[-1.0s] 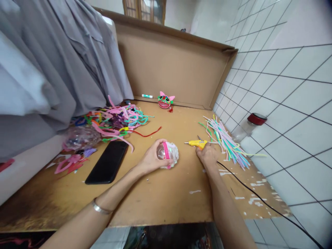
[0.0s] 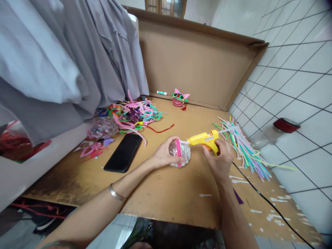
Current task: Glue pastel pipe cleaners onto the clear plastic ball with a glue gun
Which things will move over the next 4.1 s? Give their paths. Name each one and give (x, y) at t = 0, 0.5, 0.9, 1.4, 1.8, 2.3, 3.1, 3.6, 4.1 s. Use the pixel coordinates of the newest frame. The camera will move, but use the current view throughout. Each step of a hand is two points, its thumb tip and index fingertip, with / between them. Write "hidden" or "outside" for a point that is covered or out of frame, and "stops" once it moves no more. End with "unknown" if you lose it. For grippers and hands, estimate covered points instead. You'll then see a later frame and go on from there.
yellow hot glue gun: (206, 139) (206, 139) (205, 139) (205, 140) (205, 140) (205, 139) (207, 139) (223, 136) (217, 146)
right hand: (205, 146)/(211, 145) (205, 145)/(211, 145) (205, 145)/(211, 145) (205, 145)/(211, 145) (205, 146)/(211, 145) (206, 145)/(212, 145) (206, 145)/(212, 144) (217, 141)/(221, 144) (216, 145)/(222, 148)

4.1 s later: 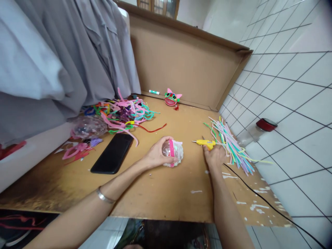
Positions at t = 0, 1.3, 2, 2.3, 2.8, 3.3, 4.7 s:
right hand: (206, 144)/(212, 146) (179, 153)/(179, 142) (183, 152)/(176, 149) (183, 153)/(175, 151) (180, 156)/(175, 155) (178, 156)/(173, 155) (180, 154)/(175, 153)

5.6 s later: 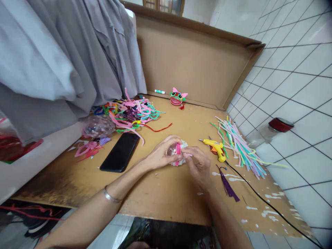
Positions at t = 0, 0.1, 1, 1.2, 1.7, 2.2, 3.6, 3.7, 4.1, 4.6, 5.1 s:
left hand: (182, 156)/(182, 146) (182, 157)/(182, 145) (180, 165)/(183, 145) (180, 164)/(182, 145) (180, 164)/(181, 144) (180, 164)/(182, 145) (181, 159)/(178, 142) stops
right hand: (186, 155)/(181, 154) (186, 155)/(181, 154) (186, 155)/(180, 153) (186, 154)/(180, 153) (187, 154)/(181, 152) (186, 154)/(180, 152) (192, 148)/(187, 147) (196, 145)/(191, 144) (207, 140)/(204, 140) (212, 146)/(222, 150) (214, 144)/(220, 143)

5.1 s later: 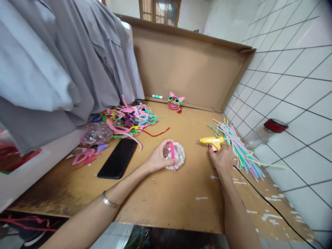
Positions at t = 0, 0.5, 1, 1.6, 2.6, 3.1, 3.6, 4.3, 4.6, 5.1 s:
yellow hot glue gun: (213, 141) (204, 140) (200, 142) (200, 142) (200, 142) (202, 141) (207, 144) (215, 149) stops
right hand: (211, 146)/(218, 145) (203, 147)/(208, 147) (202, 148)/(204, 147) stops

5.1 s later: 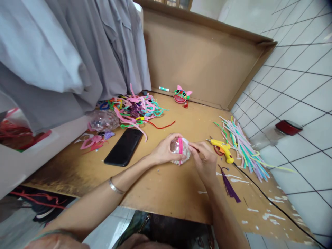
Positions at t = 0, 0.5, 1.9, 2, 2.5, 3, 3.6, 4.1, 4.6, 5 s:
left hand: (184, 158)/(182, 139) (185, 158)/(182, 139) (183, 158)/(182, 139) (183, 158)/(182, 139) (184, 158)/(183, 140) (184, 159)/(183, 139) (186, 162)/(185, 138) (186, 158)/(185, 143) (185, 167)/(187, 143) (183, 163)/(187, 143)
right hand: (191, 148)/(186, 146) (191, 148)/(188, 148) (187, 150)/(181, 150) (187, 151)/(181, 150) (187, 152)/(181, 151) (188, 151)/(181, 151) (188, 150)/(181, 151) (188, 150)/(182, 149) (188, 150)/(183, 148) (187, 150)/(184, 146)

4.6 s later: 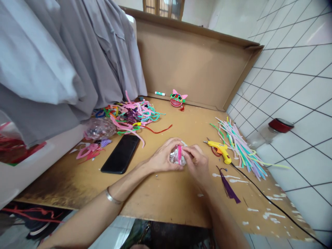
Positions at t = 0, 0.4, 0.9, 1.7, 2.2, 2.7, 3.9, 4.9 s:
right hand: (185, 153)/(180, 151) (184, 153)/(181, 149) (186, 153)/(182, 150) (186, 153)/(184, 153) (189, 153)/(187, 161) (191, 152)/(189, 158) (186, 154)/(184, 156) (187, 152)/(185, 156)

